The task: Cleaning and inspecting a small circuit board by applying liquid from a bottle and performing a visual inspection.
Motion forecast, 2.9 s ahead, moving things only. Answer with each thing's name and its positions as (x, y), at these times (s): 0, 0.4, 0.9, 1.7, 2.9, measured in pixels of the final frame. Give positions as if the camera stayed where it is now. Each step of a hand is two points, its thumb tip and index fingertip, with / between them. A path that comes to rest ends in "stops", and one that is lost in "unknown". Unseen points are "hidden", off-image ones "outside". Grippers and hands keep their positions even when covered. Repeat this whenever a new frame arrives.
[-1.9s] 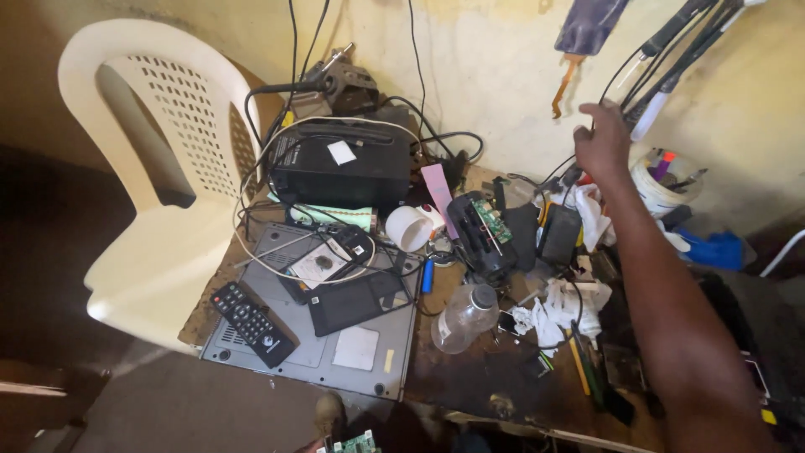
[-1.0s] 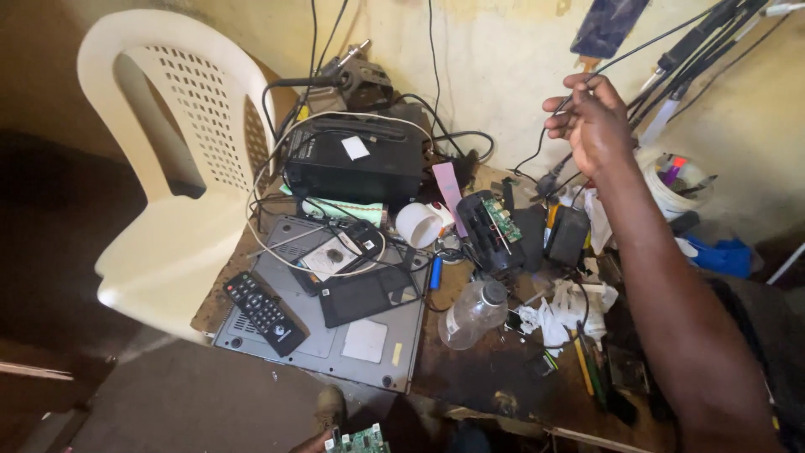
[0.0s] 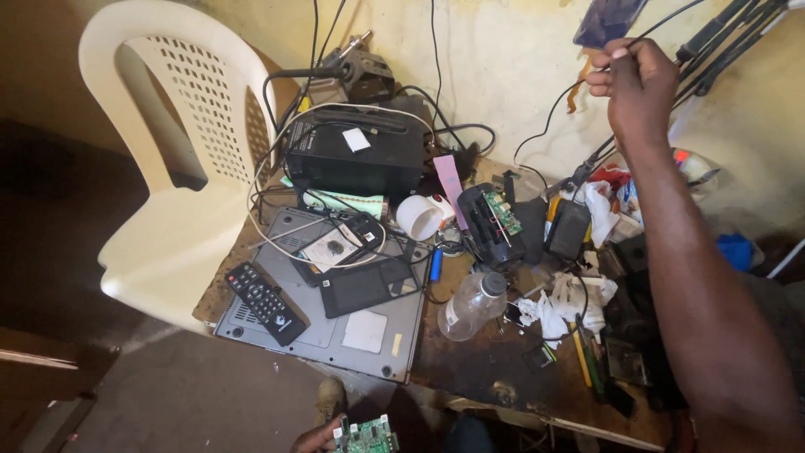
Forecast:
small green circuit board: (366, 437) (362, 435) (360, 437) (358, 440) (331, 409)
thin black cable: (604, 64) (598, 63) (551, 95) (556, 143) (487, 87)
right hand: (620, 51)/(606, 50) (592, 68)/(579, 69) (535, 138)/(543, 129) (541, 176)/(539, 170) (493, 103)/(498, 101)

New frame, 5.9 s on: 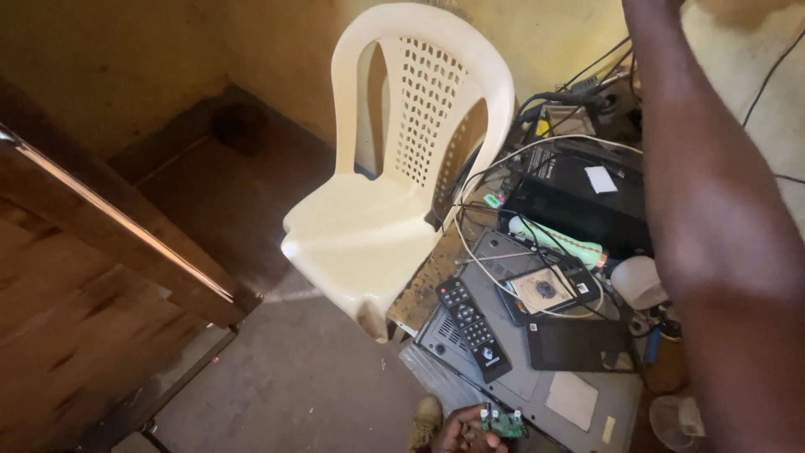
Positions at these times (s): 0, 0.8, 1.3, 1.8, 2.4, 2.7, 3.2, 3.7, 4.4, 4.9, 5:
small green circuit board: (502, 423) (503, 428) outside outside outside outside outside outside hidden hidden hidden
left hand: (471, 439)/(484, 410) (493, 439)/(484, 412) outside outside outside outside outside outside unknown

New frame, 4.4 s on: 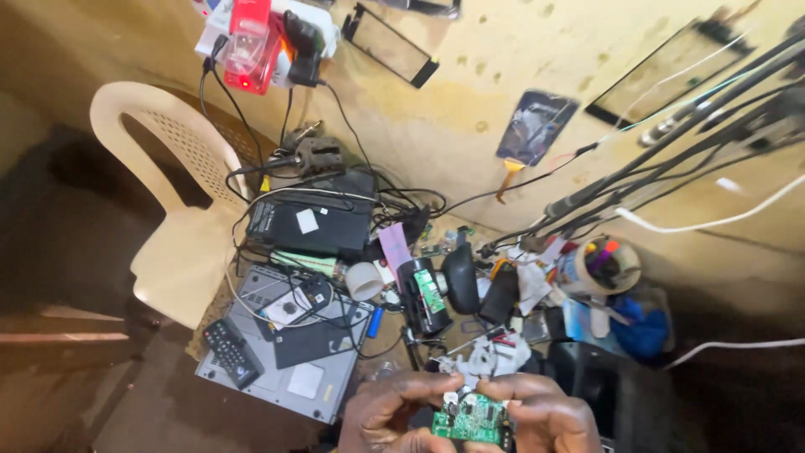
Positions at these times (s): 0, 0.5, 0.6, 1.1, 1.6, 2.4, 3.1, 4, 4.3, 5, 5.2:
small green circuit board: (470, 418) (517, 447) (499, 448) (454, 393) (479, 309) (482, 308) (482, 296) (483, 337) (486, 340) (487, 329) (487, 350)
left hand: (442, 426)/(446, 369) outside/(484, 401) outside/(469, 399) (448, 417)/(428, 354) (456, 312)/(446, 269) (420, 321)/(438, 280) (437, 307)/(439, 269) (457, 337)/(459, 366) (455, 340)/(450, 367) (455, 329)/(460, 351) (445, 380)/(446, 376)
right hand: (474, 445)/(512, 410) outside/(547, 443) outside/(524, 441) (467, 434)/(490, 383) (499, 345)/(492, 308) (508, 332)/(496, 281) (509, 324)/(491, 277) (511, 327)/(510, 271) (535, 306)/(513, 269) (534, 308)/(509, 275) (534, 314)/(514, 274)

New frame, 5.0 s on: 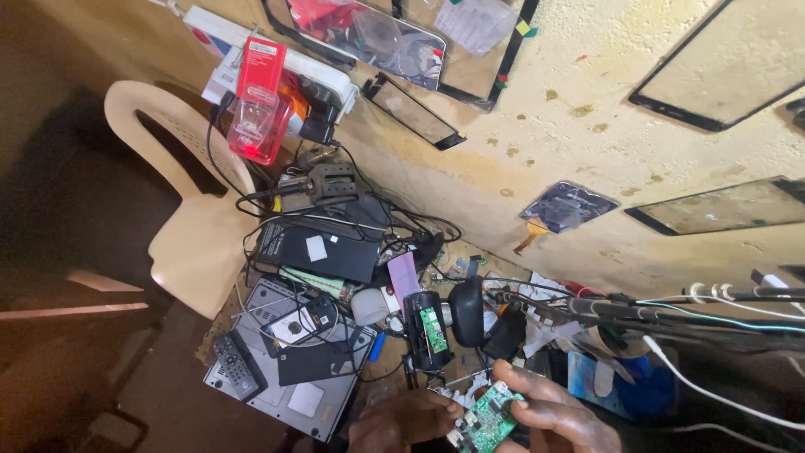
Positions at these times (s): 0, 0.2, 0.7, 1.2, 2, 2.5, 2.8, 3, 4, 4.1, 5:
left hand: (456, 401)/(460, 405) (443, 417)/(445, 408) (472, 397)/(467, 417) (471, 387)/(453, 412) (460, 396)/(460, 410) (467, 395)/(469, 405) (423, 415)/(415, 416) (426, 396)/(403, 401) (460, 324)/(455, 332) (471, 338)/(468, 345) (455, 416)/(472, 400)
right hand: (536, 441)/(516, 390) (535, 451)/(521, 391) (503, 443)/(499, 374) (505, 443)/(513, 403) (513, 452)/(509, 407) (497, 446)/(506, 398) (495, 406)/(514, 372) (496, 403)/(511, 370) (512, 413)/(522, 373) (508, 415)/(518, 375) (513, 408)/(514, 372)

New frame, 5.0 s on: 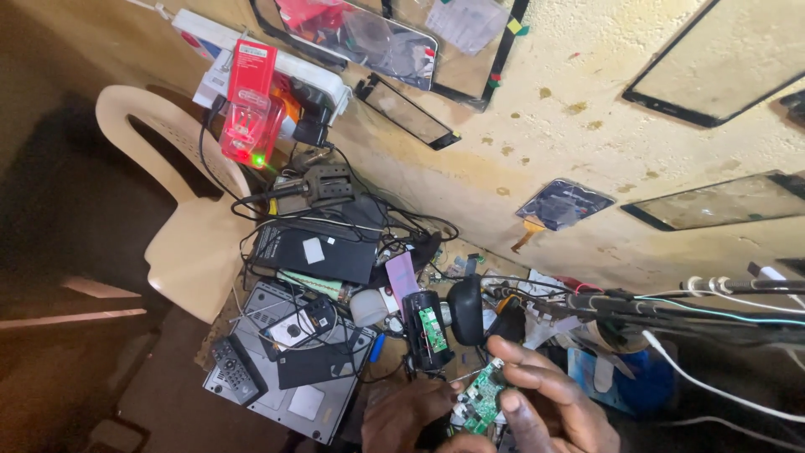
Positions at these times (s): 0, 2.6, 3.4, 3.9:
left hand: (449, 410)/(467, 394) (429, 416)/(456, 395) (434, 395)/(460, 377) (439, 408)/(445, 405)
right hand: (507, 401)/(507, 365) (474, 418)/(478, 369) (482, 446)/(482, 398) (469, 433)/(480, 406)

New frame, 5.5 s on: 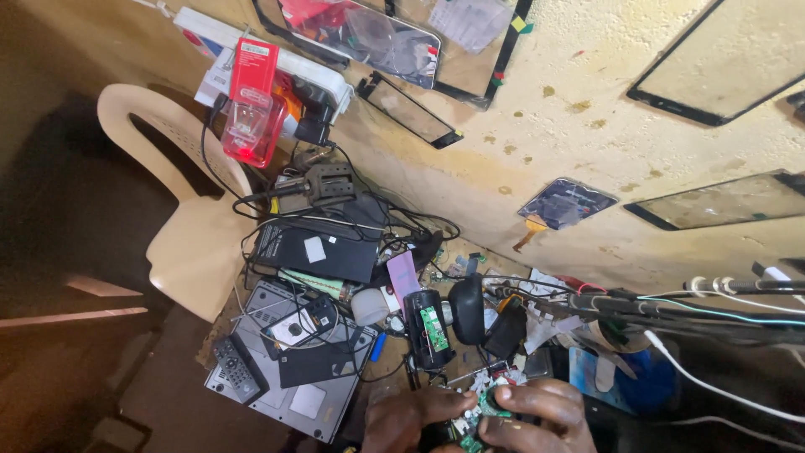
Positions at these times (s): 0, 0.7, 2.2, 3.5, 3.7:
small green circuit board: (483, 411) (486, 412) (487, 408) (472, 379) (461, 380)
left hand: (446, 401)/(450, 386) (477, 373)/(478, 358) (451, 411)/(467, 396) (453, 388)/(459, 366) (445, 378)/(452, 366)
right hand: (475, 443)/(482, 424) (506, 428)/(532, 404) (483, 442)/(486, 412) (493, 390)/(504, 365) (478, 392)/(494, 369)

